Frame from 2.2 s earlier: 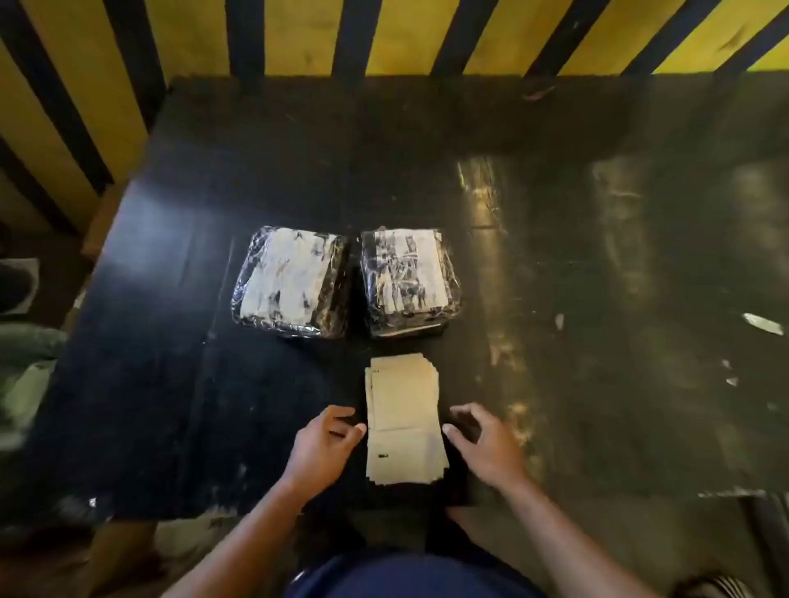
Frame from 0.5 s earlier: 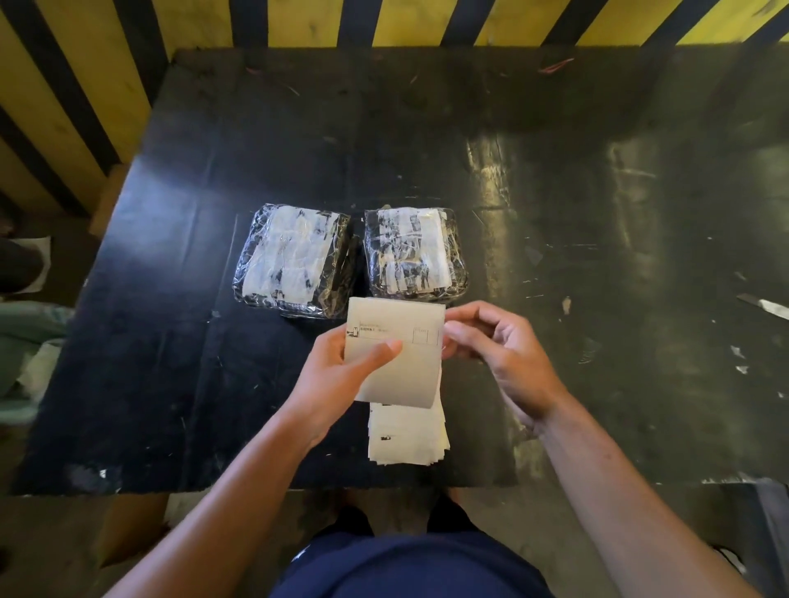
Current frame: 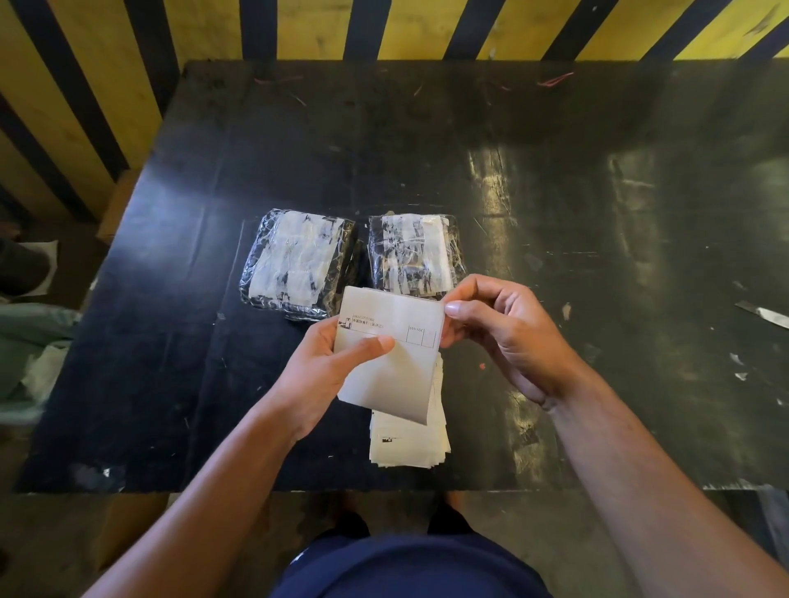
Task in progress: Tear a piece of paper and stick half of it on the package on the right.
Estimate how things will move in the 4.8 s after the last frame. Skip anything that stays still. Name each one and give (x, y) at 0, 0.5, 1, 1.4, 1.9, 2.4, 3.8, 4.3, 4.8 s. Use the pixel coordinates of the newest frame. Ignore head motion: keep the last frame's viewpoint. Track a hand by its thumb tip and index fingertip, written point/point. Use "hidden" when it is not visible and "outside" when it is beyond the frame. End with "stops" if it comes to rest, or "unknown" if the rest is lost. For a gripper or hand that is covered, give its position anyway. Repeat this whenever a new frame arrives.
white label with small printed square: (391, 353) (393, 352) (395, 356) (419, 327) (443, 369) (396, 318) (398, 336) (411, 322) (426, 298)
curled label backing paper: hidden hidden hidden hidden hidden (443, 326) (479, 385) stops
left hand: (386, 342)/(392, 327) (396, 342)/(395, 325) (392, 341)/(397, 327) (400, 316)/(381, 289) (419, 322)/(420, 314) (360, 318)/(369, 319) (359, 324)/(369, 324) (338, 295)/(363, 299) (387, 304)/(387, 305)
right hand: (447, 308)/(440, 313) (457, 307)/(446, 314) (451, 312)/(447, 321) (443, 313)/(443, 323) (424, 317)/(426, 325) (466, 321)/(473, 323) (438, 363)/(449, 359) (436, 328)/(438, 334) (454, 302)/(461, 303)

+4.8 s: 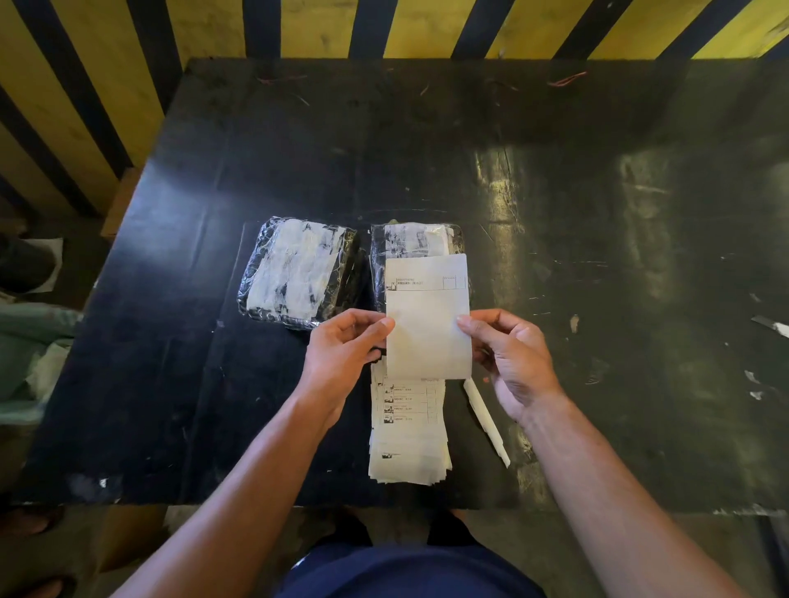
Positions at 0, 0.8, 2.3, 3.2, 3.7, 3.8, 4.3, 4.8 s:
white label with small printed square: (428, 317) (416, 243) (420, 250) (417, 248) (419, 256) (420, 259) (428, 255) (428, 255)
left hand: (387, 322)/(388, 323) (390, 247)/(382, 255) (407, 294)/(403, 257) (410, 295)/(403, 256) (409, 297)/(403, 257) (409, 297)/(403, 256) (408, 299)/(404, 258) (424, 361)/(423, 302)
right hand: (458, 322)/(465, 324) (444, 249)/(446, 255) (437, 240)/(445, 212) (418, 299)/(422, 257) (426, 316)/(426, 272) (446, 319)/(447, 277) (434, 359)/(438, 301) (454, 334)/(446, 274)

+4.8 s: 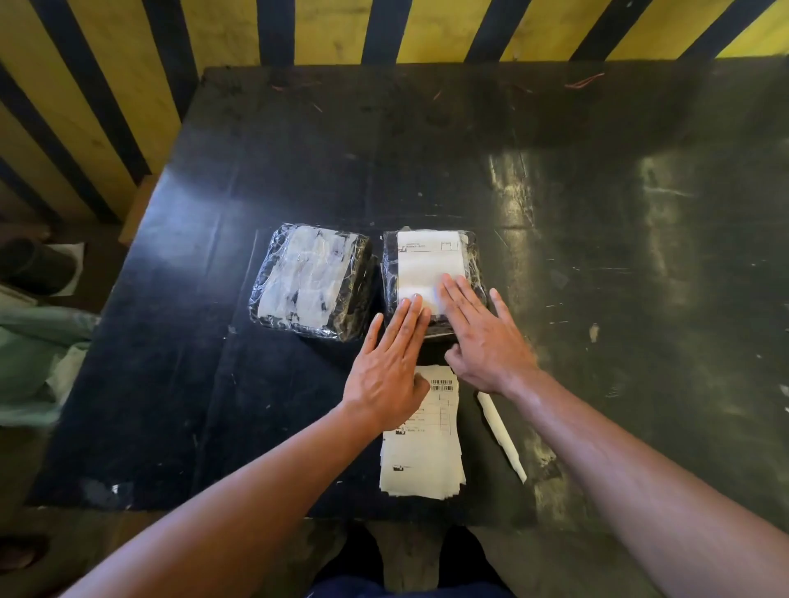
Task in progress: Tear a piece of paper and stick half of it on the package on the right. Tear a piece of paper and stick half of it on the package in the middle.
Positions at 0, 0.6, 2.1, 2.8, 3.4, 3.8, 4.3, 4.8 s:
white label with small printed square: (430, 270) (430, 270) (430, 270) (419, 265) (431, 231) (554, 269) (609, 290) (603, 297)
black plastic-wrapped package: (432, 279) (432, 279) (432, 279) (418, 276) (431, 243) (548, 278) (604, 298) (598, 303)
left hand: (422, 370)/(421, 309) (405, 342)/(403, 287) (432, 268)/(426, 231) (390, 305)/(368, 290) (400, 259)/(385, 254) (517, 302)/(499, 286) (583, 322)/(564, 304) (466, 371)/(472, 361)
right hand: (452, 342)/(443, 281) (432, 337)/(427, 278) (432, 340)/(428, 277) (452, 300)/(461, 292) (461, 243)/(472, 254) (572, 304)/(581, 303) (633, 323)/(634, 315) (569, 356)/(571, 346)

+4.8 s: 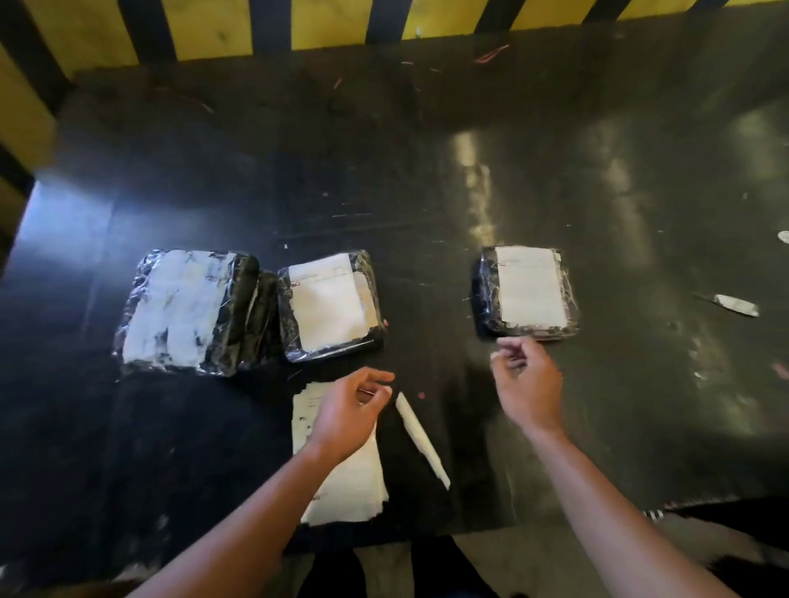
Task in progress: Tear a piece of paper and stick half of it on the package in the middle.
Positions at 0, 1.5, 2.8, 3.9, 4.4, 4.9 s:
white label with barcodes: (316, 413) (317, 423) (273, 437) (324, 435) (279, 360) (262, 350)
curled label backing paper: hidden hidden hidden hidden (318, 390) (371, 351)
left hand: (386, 387)/(394, 375) (288, 405)/(304, 390) (238, 409)/(265, 400) (282, 415)/(286, 390) (254, 379)/(261, 384) (189, 373)/(198, 359)
right hand: (496, 356)/(497, 345) (343, 452)/(343, 450) (327, 381)/(316, 400) (292, 386)/(286, 402) (331, 362)/(314, 397) (421, 357)/(424, 364)

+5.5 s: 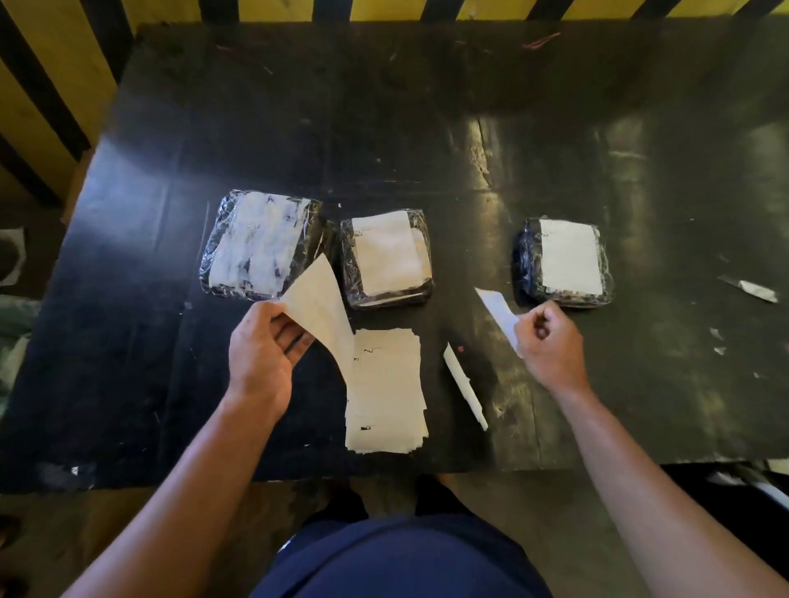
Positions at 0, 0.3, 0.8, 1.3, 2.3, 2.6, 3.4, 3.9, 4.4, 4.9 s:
white label with barcodes: (323, 311) (371, 330) (392, 328) (394, 316) (396, 249) (386, 242) (385, 247) (380, 235) (386, 249) (383, 248)
curled label backing paper: (499, 316) (465, 357) (471, 366) stops
left hand: (281, 304)/(289, 300) (332, 321)/(343, 322) (349, 313)/(361, 312) (341, 296)/(367, 301) (364, 254)/(360, 255) (358, 244)/(351, 249) (360, 246)/(352, 250) (380, 280)/(371, 245) (385, 289)/(369, 246) (385, 293)/(369, 247)
right hand: (520, 322)/(524, 331) (480, 367)/(482, 371) (441, 357)/(451, 354) (423, 325)/(424, 330) (423, 252)/(430, 248) (410, 238)/(415, 242) (410, 246)/(413, 247) (388, 259)/(387, 240) (388, 223)/(391, 198) (407, 257)/(405, 228)

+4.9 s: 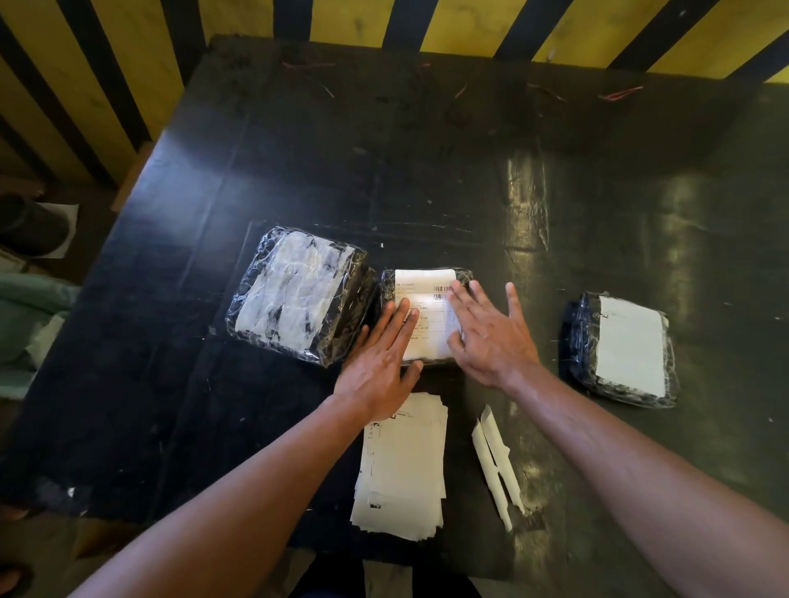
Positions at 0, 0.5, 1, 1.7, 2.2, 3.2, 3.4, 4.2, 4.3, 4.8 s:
white label with barcodes: (425, 314) (429, 317) (431, 315) (431, 315) (431, 315) (431, 315) (431, 315) (427, 314) (428, 304) (496, 294)
black plastic-wrapped package: (425, 318) (425, 318) (425, 318) (425, 318) (425, 318) (425, 318) (425, 318) (430, 320) (429, 311) (498, 298)
left hand: (419, 360)/(409, 307) (419, 378)/(408, 308) (416, 381)/(409, 308) (394, 411)/(404, 346) (409, 377)/(407, 331) (424, 329)/(417, 291) (445, 312)/(437, 273) (395, 338)/(383, 341) (393, 325)/(374, 330) (454, 313)/(430, 305)
right hand: (450, 327)/(451, 290) (454, 362)/(451, 316) (450, 401)/(454, 343) (442, 376)/(445, 317) (435, 378)/(446, 315) (436, 381)/(449, 313) (433, 382)/(446, 314) (452, 327)/(472, 323) (455, 315)/(470, 321) (518, 315)/(529, 313)

